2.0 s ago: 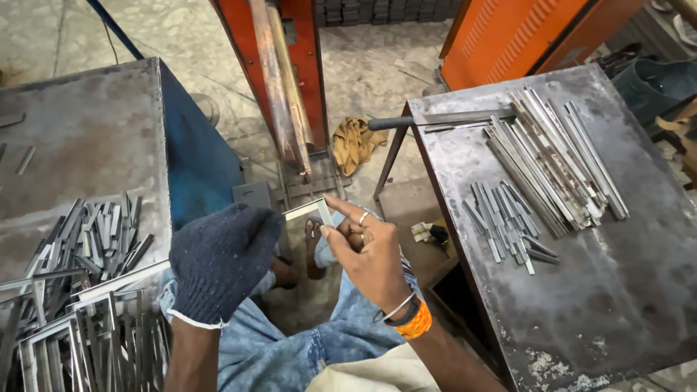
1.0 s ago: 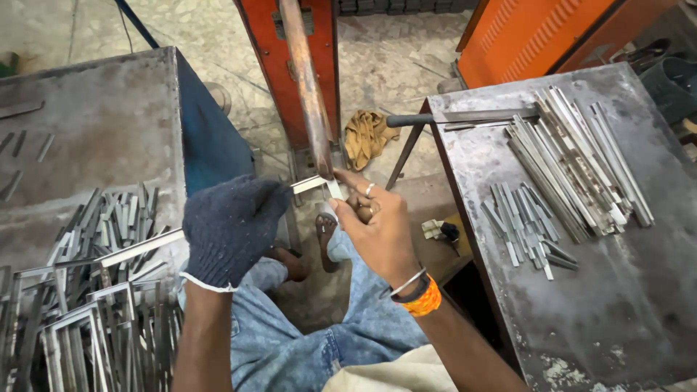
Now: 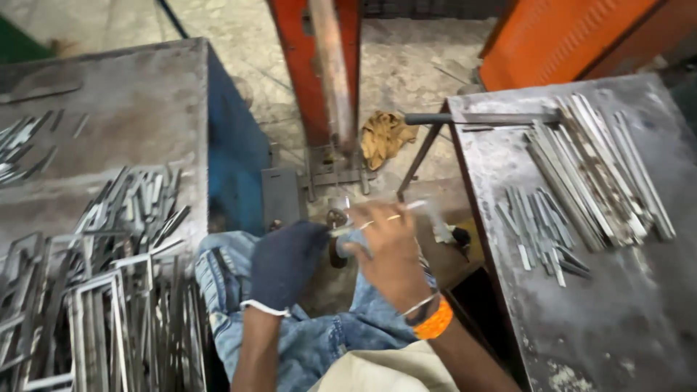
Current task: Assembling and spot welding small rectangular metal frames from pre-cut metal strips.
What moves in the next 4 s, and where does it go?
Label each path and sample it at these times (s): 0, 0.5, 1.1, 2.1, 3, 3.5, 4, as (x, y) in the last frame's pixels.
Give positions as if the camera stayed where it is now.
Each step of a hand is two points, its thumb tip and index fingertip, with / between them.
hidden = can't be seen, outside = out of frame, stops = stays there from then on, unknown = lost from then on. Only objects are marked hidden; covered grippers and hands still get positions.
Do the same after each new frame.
long metal strip (frame side): (348, 226) (339, 217) (350, 223) (385, 209) (464, 167) stops
short metal strip: (438, 223) (423, 233) (423, 243) (464, 229) (575, 203) stops
short metal strip: hidden hidden hidden (202, 191) (354, 170) (357, 165) (356, 172)
left hand: (322, 240)/(321, 232) (204, 210)/(204, 206) (187, 210)/(180, 212) (206, 190)/(194, 176) (360, 179)/(352, 163) (360, 166)/(351, 156) (360, 173)/(353, 159)
right hand: (344, 243)/(350, 204) (314, 225)/(299, 206) (323, 232)/(314, 216) (348, 216)/(356, 206) (399, 168)/(412, 158) stops

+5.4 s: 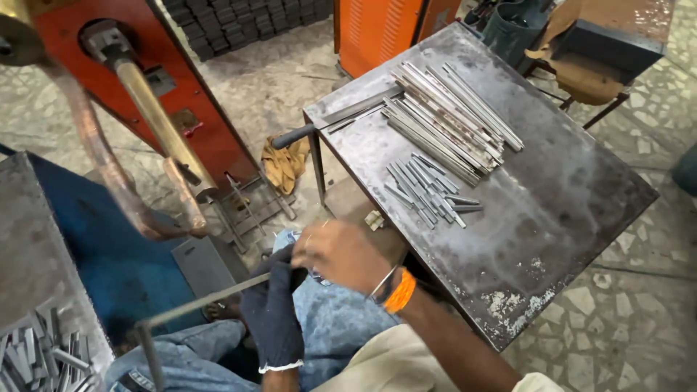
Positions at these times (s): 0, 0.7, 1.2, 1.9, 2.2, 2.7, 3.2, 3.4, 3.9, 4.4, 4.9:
long metal strip (frame side): (223, 294) (233, 282) (236, 282) (221, 289) (207, 289) (171, 320) (271, 307) (316, 258) (301, 234) (293, 207) (193, 359)
short metal strip: (150, 357) (136, 352) (141, 355) (122, 366) (113, 380) outside hidden hidden hidden hidden hidden
short metal strip: hidden (345, 258) (349, 257) (339, 259) (324, 251) (293, 262) hidden hidden hidden hidden hidden
short metal strip: hidden hidden hidden (408, 151) (395, 177) (322, 224) (421, 164) hidden hidden hidden hidden
long metal strip: hidden hidden hidden hidden hidden hidden hidden hidden hidden (425, 148) (331, 258)
left hand: (281, 268)/(285, 255) (269, 262)/(277, 251) (270, 263)/(280, 251) (256, 265)/(267, 253) (237, 266)/(251, 254) (195, 293)/(210, 275) (277, 261)/(270, 241) (297, 240)/(298, 209) (305, 205)/(271, 180) (302, 217)/(297, 201) (164, 318)/(179, 295)
right hand: (302, 256)/(300, 249) (389, 174)/(398, 171) (388, 164)/(396, 165) (411, 135)/(415, 134) (390, 171)/(395, 156) (318, 224)/(315, 217) (411, 162)/(419, 160) (418, 149)/(421, 146) (419, 141)/(424, 142) (417, 141)/(432, 123) (312, 239)/(308, 208)

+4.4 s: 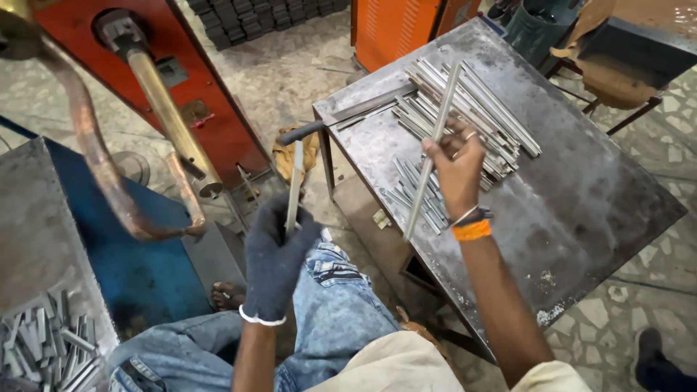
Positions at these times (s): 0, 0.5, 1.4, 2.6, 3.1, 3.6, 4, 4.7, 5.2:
long metal strip (frame side): (293, 207) (185, 358) (204, 371) (196, 367) (218, 364) (304, 183) (308, 203) (314, 218) (312, 227)
long metal strip: (433, 150) (330, 260) (265, 324) (262, 324) (268, 313) (257, 139) (267, 158) (281, 168) (282, 174)
left hand: (302, 218)/(298, 201) (157, 315)/(174, 291) (170, 308)/(144, 281) (167, 306)/(133, 277) (179, 299)/(148, 278) (255, 286)/(240, 258) (216, 243)/(187, 231) (200, 241)/(188, 226) (205, 247)/(188, 231)
right hand: (425, 143)/(443, 125) (311, 241)/(309, 208) (235, 299)/(225, 257) (236, 298)/(226, 253) (241, 289)/(233, 248) (240, 199)/(222, 175) (229, 207)/(212, 198) (230, 214)/(210, 205) (230, 213)/(211, 207)

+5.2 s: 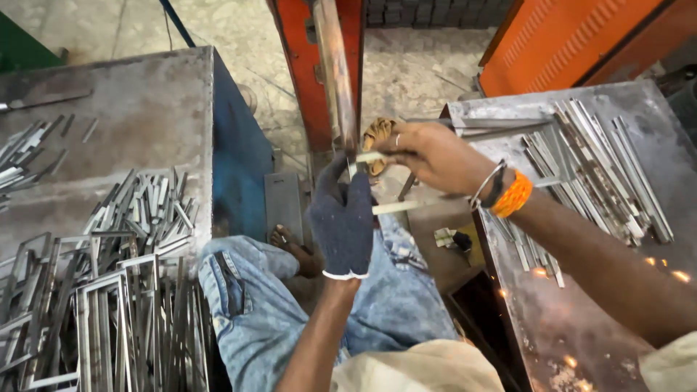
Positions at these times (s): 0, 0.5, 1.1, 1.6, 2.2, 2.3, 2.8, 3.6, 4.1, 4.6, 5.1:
long metal strip (frame side): (457, 197) (419, 236) (310, 264) (283, 268) (264, 236) (262, 235) (264, 232) (264, 232) (266, 229) (272, 233) (218, 268)
long metal strip: (452, 139) (427, 183) (295, 204) (272, 210) (254, 180) (251, 178) (252, 177) (250, 176) (252, 174) (258, 180) (147, 279)
left hand: (357, 177)/(344, 158) (371, 229)/(367, 218) (322, 195)/(337, 187) (223, 198)/(271, 227) (219, 164)/(256, 201) (219, 162)/(256, 201) (217, 166)/(256, 202) (220, 158)/(254, 199) (228, 158)/(256, 197) (232, 160)/(263, 200) (194, 215)/(199, 240)
right hand: (388, 156)/(373, 145) (377, 183)/(364, 173) (414, 188)/(424, 160) (364, 209)/(367, 182) (348, 183)/(355, 154) (347, 182)/(355, 155) (343, 178)/(353, 162) (347, 171)/(352, 156) (348, 170)/(354, 153) (353, 173)/(376, 137) (323, 232)/(333, 220)

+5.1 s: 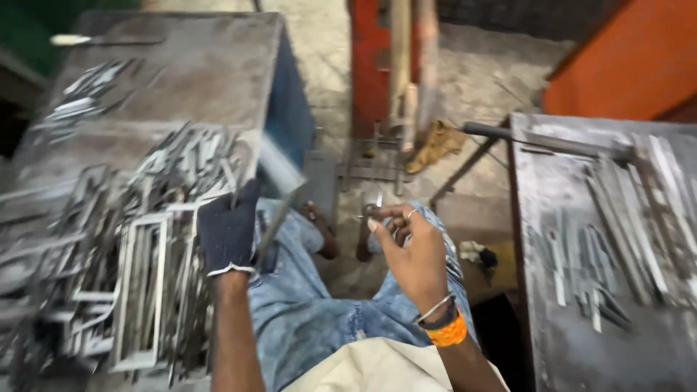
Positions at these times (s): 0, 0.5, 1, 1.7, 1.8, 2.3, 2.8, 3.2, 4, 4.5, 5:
long metal strip (frame side): (267, 237) (165, 275) (159, 278) stops
long metal strip: (207, 233) (129, 277) (122, 277) stops
long metal strip: hidden hidden hidden hidden hidden (599, 207) (446, 209) (400, 229) (339, 211) (303, 196) (295, 164)
short metal strip: hidden hidden hidden hidden hidden hidden hidden (552, 207) (454, 206) (423, 191) (412, 164)
left hand: (247, 181)/(247, 205) (160, 284)/(149, 279) (373, 218)/(372, 208) (481, 232)/(478, 222) (479, 232)/(477, 222) (493, 229)/(490, 218) (474, 202)/(474, 192) (433, 217)/(433, 201) (389, 203)/(388, 195) (370, 188)/(366, 183) (360, 158)/(354, 151)
right hand: (372, 223)/(384, 213) (336, 247)/(341, 238) (398, 235)/(402, 228) (593, 218)/(596, 218) (594, 217)/(596, 217) (588, 207)/(608, 201) (554, 194)/(562, 194) (553, 200)/(560, 202) (450, 218)/(460, 189) (421, 203)/(425, 173) (410, 174)/(411, 150)

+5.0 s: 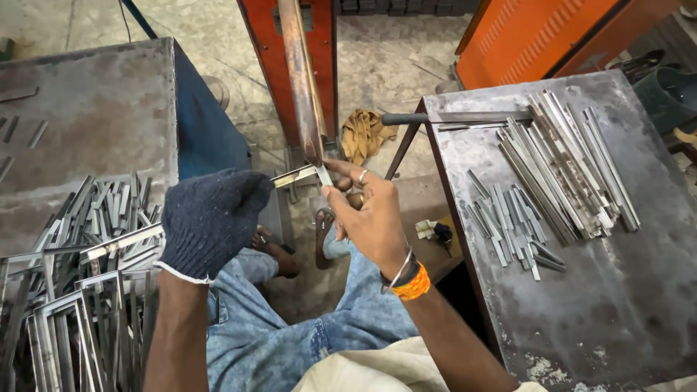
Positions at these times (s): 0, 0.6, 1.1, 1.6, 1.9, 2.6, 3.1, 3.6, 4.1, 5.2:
long metal strip: (199, 212) (206, 209) (292, 242) (312, 225) (314, 229) (386, 248) (422, 187) (419, 177) (423, 176) (410, 190)
short metal strip: (326, 181) (330, 175) (378, 225) (393, 243) (390, 247) (470, 278) (528, 235) (523, 213) (525, 213) (486, 218)
short metal strip: hidden hidden hidden hidden hidden (184, 227) (275, 191) (311, 184) (313, 183) (313, 215)
left hand: (269, 189)/(263, 182) (269, 194)/(271, 177) (277, 258)/(276, 245) (164, 209)/(162, 211) (154, 212)/(140, 225) (182, 225)/(182, 198) (277, 206)/(269, 177) (316, 195)/(302, 165) (316, 192)/(305, 169) (294, 214)/(322, 207)
right hand: (325, 192)/(322, 167) (332, 193)/(343, 151) (360, 226)/(372, 189) (288, 234)/(269, 215) (287, 237)/(272, 219) (345, 254)/(348, 238) (362, 190)/(371, 170) (356, 182)/(365, 165) (355, 181)/(362, 163) (364, 198)/(370, 187)

